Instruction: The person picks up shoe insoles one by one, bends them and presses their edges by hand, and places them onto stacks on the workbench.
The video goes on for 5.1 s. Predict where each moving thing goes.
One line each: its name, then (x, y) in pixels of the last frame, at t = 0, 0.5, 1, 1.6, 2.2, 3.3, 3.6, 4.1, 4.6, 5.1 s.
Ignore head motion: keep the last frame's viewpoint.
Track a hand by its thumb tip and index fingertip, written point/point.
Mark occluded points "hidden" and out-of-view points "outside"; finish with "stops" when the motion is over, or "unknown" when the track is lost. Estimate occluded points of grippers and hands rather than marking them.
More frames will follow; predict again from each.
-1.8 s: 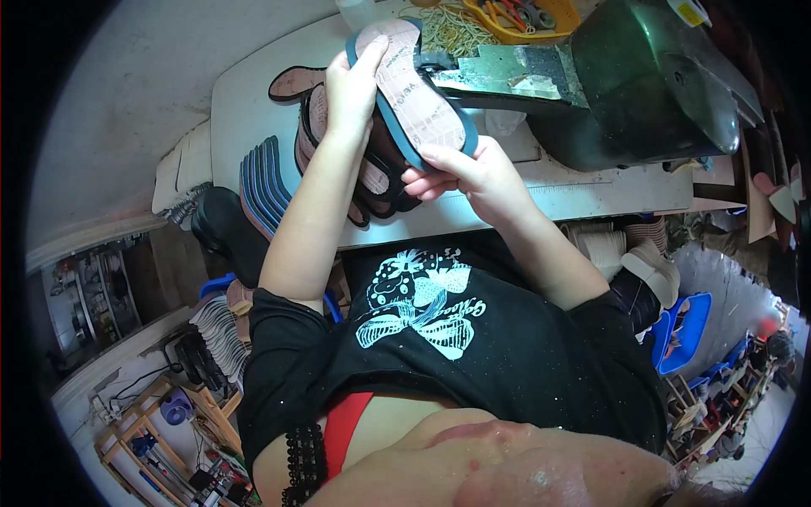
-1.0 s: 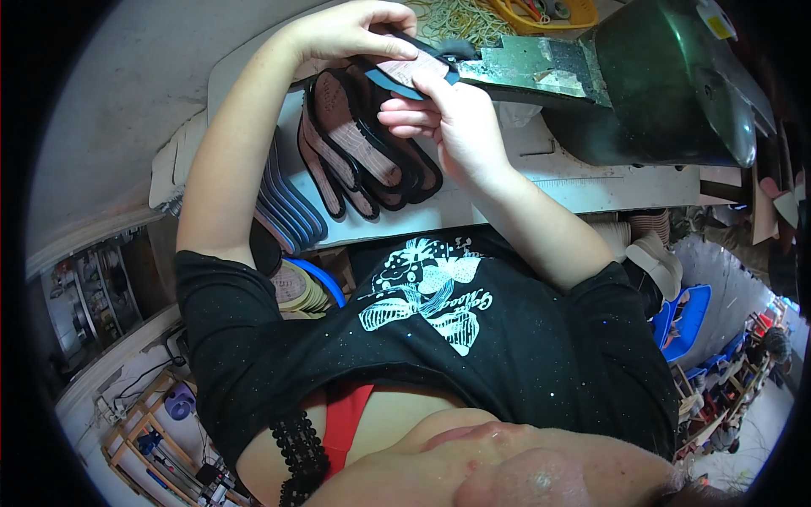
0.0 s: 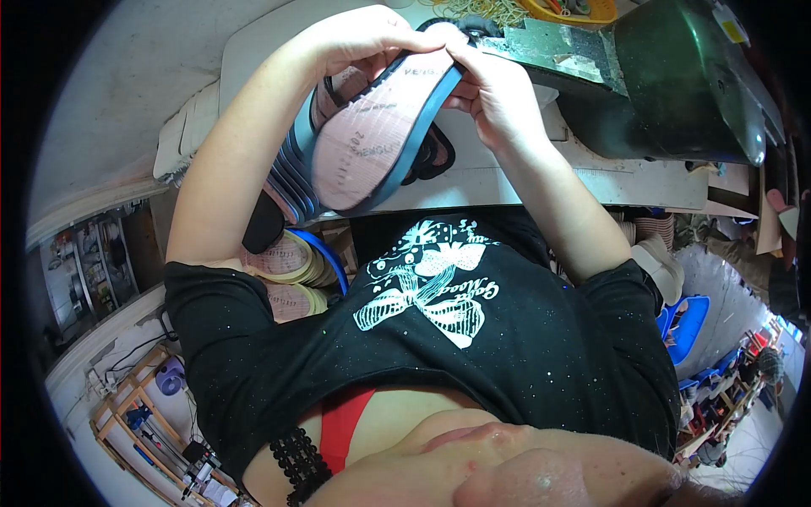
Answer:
pink insole with dark edging: (387, 117) (446, 98) (431, 52) (422, 38) (375, 54) (449, 84) (444, 48) (376, 101) stops
pink insole with dark edging: hidden hidden hidden hidden hidden hidden hidden (302, 152) (296, 153) (329, 145)
left hand: (432, 48)/(406, 62) (445, 19)/(420, 44) (440, 38)/(428, 37) (438, 25)/(437, 7) (411, 32)/(390, 33) (418, 35)/(387, 65) outside/(395, 30) (312, 157)/(292, 163) (293, 151)/(293, 167) (274, 124)/(292, 97)
right hand: (460, 47)/(441, 52) (453, 139)/(445, 145) (453, 61)/(440, 66) (450, 63)/(428, 68) (457, 45)/(433, 53) (485, 116)/(472, 133) (472, 71)/(470, 94) (362, 171)/(378, 137) (365, 207)/(356, 170) (390, 232)/(377, 173)

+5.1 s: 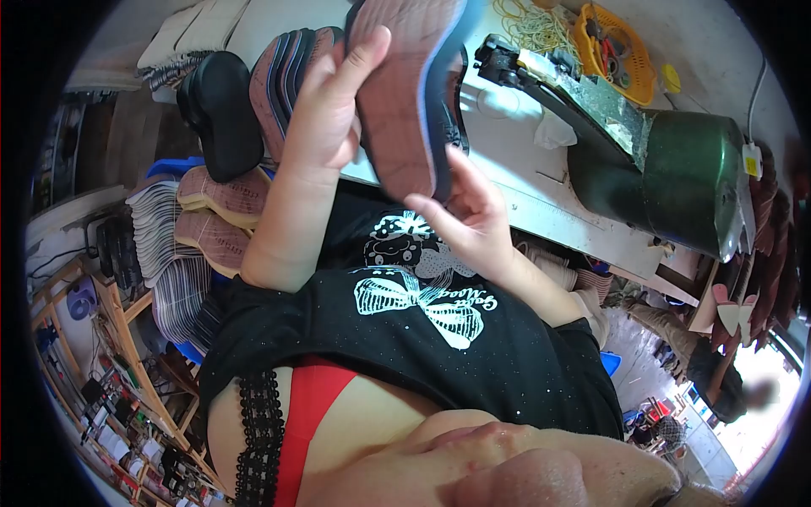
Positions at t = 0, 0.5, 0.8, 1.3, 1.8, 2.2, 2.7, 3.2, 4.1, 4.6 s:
pink insole with dark edging: (405, 91) (460, 156) (463, 125) (467, 111) (496, 99) (522, 86) (531, 66) (528, 44) (463, 46) (497, 126)
left hand: (370, 37)/(390, 25) (471, 113)/(488, 123) (478, 127)/(462, 94) (508, 128)/(464, 51) (498, 34)/(494, 30) (527, 27)/(521, 25) (537, 10)/(525, 10) (548, 37)/(550, 25) (517, 48)/(489, 39) (545, 69)/(503, 80)
right hand: (419, 207)/(431, 142) (485, 153)/(469, 138) (469, 150)/(463, 140) (472, 165)/(461, 156) (529, 78)/(525, 109) (558, 102)/(545, 103) (539, 107)/(512, 105) (548, 65)/(518, 58) (556, 67)/(527, 55) (553, 86)/(542, 86)

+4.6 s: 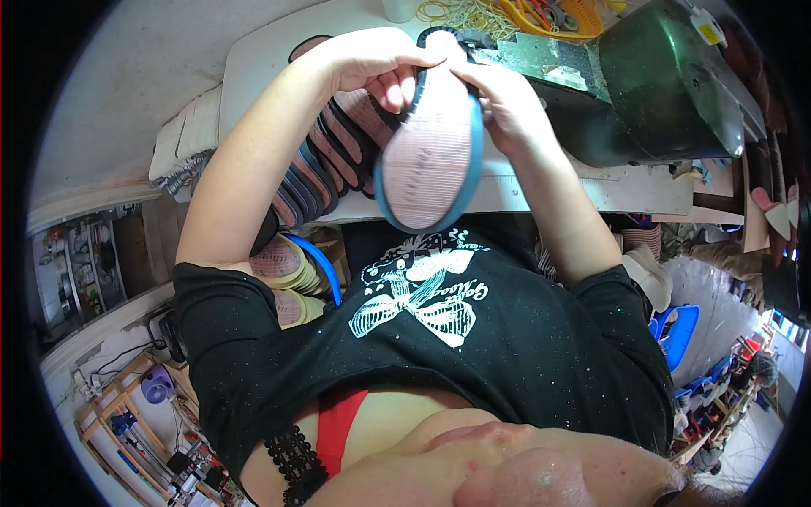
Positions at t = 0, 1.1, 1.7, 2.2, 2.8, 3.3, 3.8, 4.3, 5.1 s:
pink insole with dark edging: (433, 129) (430, 58) (422, 46) (385, 64) (427, 116) (448, 101) (438, 64) (390, 159) (376, 163)
left hand: (447, 57)/(422, 86) (436, 37)/(415, 46) (431, 36)/(441, 22) (421, 50)/(399, 53) (442, 63)/(411, 85) (434, 66)/(399, 82) (407, 9)/(399, 34) (365, 99)/(398, 96) (344, 130)/(369, 126)
right hand: (460, 68)/(455, 73) (433, 113)/(418, 120) (454, 53)/(430, 68) (457, 53)/(433, 58) (428, 102)/(430, 97) (473, 122)/(473, 130) (460, 82)/(450, 96) (413, 198)/(413, 172) (421, 206)/(425, 187)

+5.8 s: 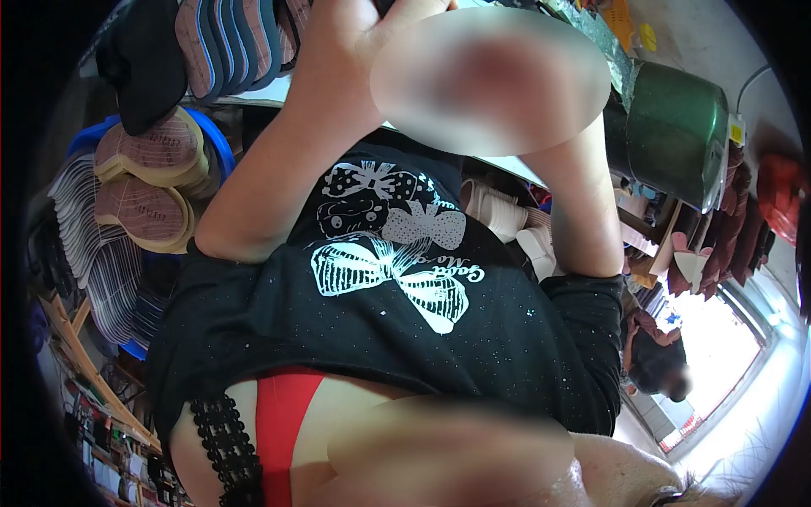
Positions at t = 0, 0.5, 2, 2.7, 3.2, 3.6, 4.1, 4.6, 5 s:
pink insole with dark edging: (444, 34) (429, 40) outside outside outside outside outside outside outside
pink insole with dark edging: hidden hidden hidden hidden hidden hidden (194, 27) (204, 30) (202, 9)
left hand: outside outside outside outside outside outside outside (245, 7)/outside outside
right hand: (472, 73)/(483, 73) (464, 85)/(489, 69) (548, 110)/(567, 98) (559, 30)/(518, 23) outside (400, 45)/(393, 46) (351, 14)/(345, 39) (379, 22)/(385, 43) (399, 22)/(398, 33)

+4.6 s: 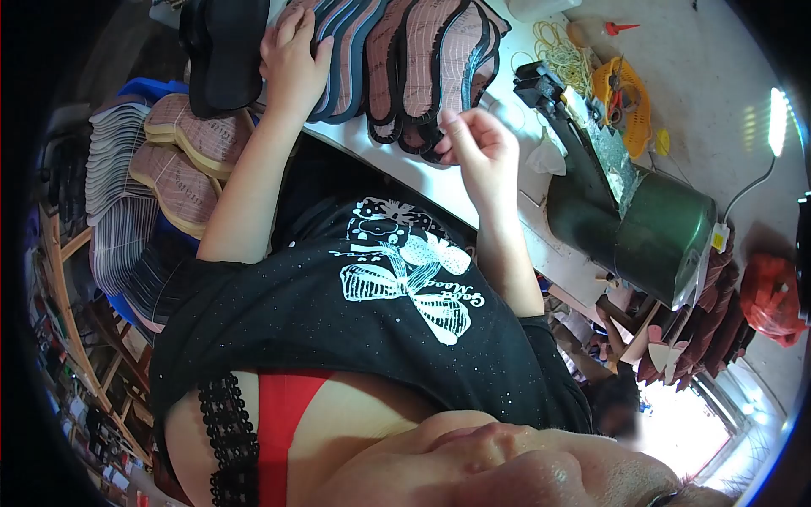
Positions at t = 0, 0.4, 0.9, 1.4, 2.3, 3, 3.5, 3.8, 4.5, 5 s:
pink insole with dark edging: (456, 66) (508, 97) stops
pink insole with dark edging: (294, 48) (314, 42) (555, 139) (558, 138) (546, 181) (531, 162) (554, 139) (559, 127) (579, 114) (580, 91)
left hand: (334, 41)/(306, 8) (358, 34)/outside (574, 149)/(554, 64) (549, 71)/(554, 95) (568, 142)/(573, 133) (562, 156)/(561, 103) (585, 100)/(562, 68) (573, 72)/(565, 63) (591, 55)/(574, 51) (569, 76)/(580, 60)
right hand: (446, 113)/(444, 130) (461, 119)/(457, 125) (540, 153)/(545, 131) (545, 169)/(561, 146) (573, 199)/(554, 125) (539, 180)/(545, 166) (564, 137)/(555, 147) (581, 122)/(569, 140) (577, 155)/(558, 138) (588, 116)/(570, 97)

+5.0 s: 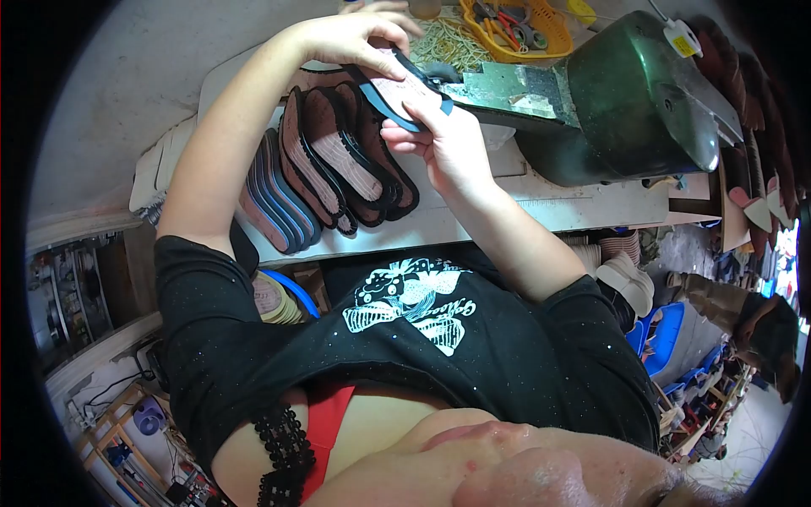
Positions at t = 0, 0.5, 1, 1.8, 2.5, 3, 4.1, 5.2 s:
pink insole with dark edging: (393, 86) (366, 79) (337, 111) (420, 155) (399, 98) (389, 85) (362, 148) (419, 110)
left hand: (390, 78)/(393, 52) (386, 74)/(368, 69) (380, 91)/(357, 90) (406, 84)/(384, 111) (400, 76)/(392, 83) (392, 72)/(399, 49) (384, 112)/(367, 122) (384, 64)/(366, 94)
right hand: (413, 98)/(398, 96) (420, 97)/(398, 100) (427, 91)/(400, 100) (430, 195)/(423, 192) (402, 125)/(388, 125) (415, 99)/(386, 114) (417, 100)/(403, 105) (453, 140)/(451, 163)

